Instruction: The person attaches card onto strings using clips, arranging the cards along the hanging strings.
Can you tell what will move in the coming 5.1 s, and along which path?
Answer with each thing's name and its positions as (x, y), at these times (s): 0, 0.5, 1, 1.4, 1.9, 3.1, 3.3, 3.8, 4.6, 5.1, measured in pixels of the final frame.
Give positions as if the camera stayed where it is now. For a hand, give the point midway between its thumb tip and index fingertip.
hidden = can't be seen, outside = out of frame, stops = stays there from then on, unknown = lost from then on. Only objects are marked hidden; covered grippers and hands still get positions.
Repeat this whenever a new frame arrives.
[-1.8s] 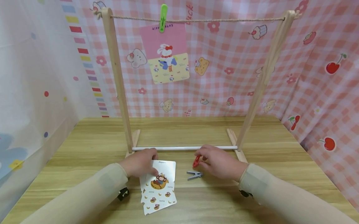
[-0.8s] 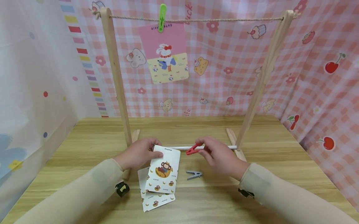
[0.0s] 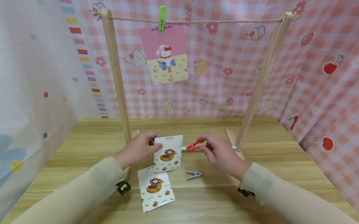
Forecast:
white monkey card: (168, 154) (170, 150) (170, 148) stops

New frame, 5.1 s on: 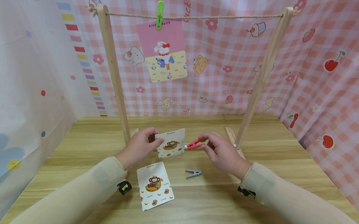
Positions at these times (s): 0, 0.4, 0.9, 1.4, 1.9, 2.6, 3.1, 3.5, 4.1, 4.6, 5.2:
white monkey card: (171, 144) (170, 142) (172, 137) (175, 131) (179, 121) (188, 103) (193, 87) (195, 73) (198, 57) (199, 51) (199, 48)
red clothespin: (195, 145) (196, 142) (197, 137) (198, 129) (201, 118) (209, 95) (215, 76) (219, 51) (221, 27) (222, 13) (224, 7)
left hand: (162, 140) (162, 137) (163, 133) (165, 127) (170, 117) (179, 97) (184, 79) (185, 65) (187, 48) (189, 43) (190, 43)
right hand: (197, 142) (198, 140) (200, 135) (202, 128) (205, 117) (213, 96) (220, 77) (224, 53) (226, 27) (226, 11) (227, 4)

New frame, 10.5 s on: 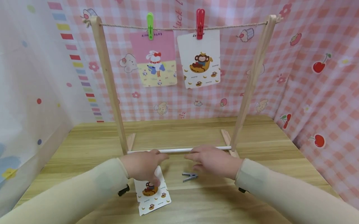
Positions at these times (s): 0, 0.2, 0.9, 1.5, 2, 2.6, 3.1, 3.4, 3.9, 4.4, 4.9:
left hand: (165, 168) (159, 179) (157, 183) (157, 184) (157, 184) (158, 178) (153, 176) (153, 175) (153, 174) (154, 173) (156, 171)
right hand: (187, 160) (187, 170) (193, 176) (192, 175) (192, 175) (189, 176) (185, 178) (186, 177) (186, 175) (184, 171) (185, 168)

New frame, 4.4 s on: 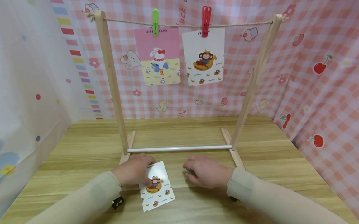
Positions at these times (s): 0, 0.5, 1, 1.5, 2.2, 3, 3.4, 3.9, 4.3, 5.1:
white monkey card: (156, 185) (157, 184) (159, 181) (160, 176) (161, 177) (164, 172) (167, 167) (170, 158) (170, 153) (172, 145)
gray clothespin: (190, 171) (191, 169) (190, 167) (192, 167) (194, 168) (189, 163) (189, 159) (190, 156) (190, 153) (192, 148)
left hand: (154, 172) (156, 169) (160, 162) (161, 154) (161, 154) (161, 154) (162, 152) (162, 148) (163, 147) (164, 141)
right hand: (185, 170) (186, 167) (188, 164) (191, 164) (194, 165) (192, 161) (192, 157) (193, 155) (194, 153) (196, 148)

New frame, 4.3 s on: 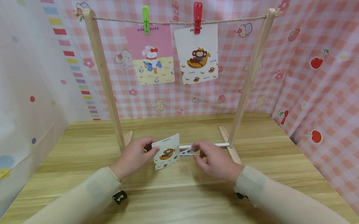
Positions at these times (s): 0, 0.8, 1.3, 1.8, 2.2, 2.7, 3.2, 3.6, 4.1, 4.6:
white monkey card: (167, 152) (168, 145) (170, 140) (172, 136) (174, 131) (177, 125) (182, 117) (188, 108) (197, 95) (209, 80)
gray clothespin: (187, 152) (189, 147) (190, 144) (192, 139) (193, 136) (195, 131) (199, 122) (204, 114) (215, 100) (232, 81)
left hand: (160, 146) (160, 141) (161, 136) (164, 133) (165, 129) (168, 124) (173, 116) (178, 108) (189, 93) (199, 77)
right hand: (191, 152) (193, 147) (194, 143) (197, 139) (198, 137) (200, 132) (205, 124) (210, 116) (221, 103) (238, 84)

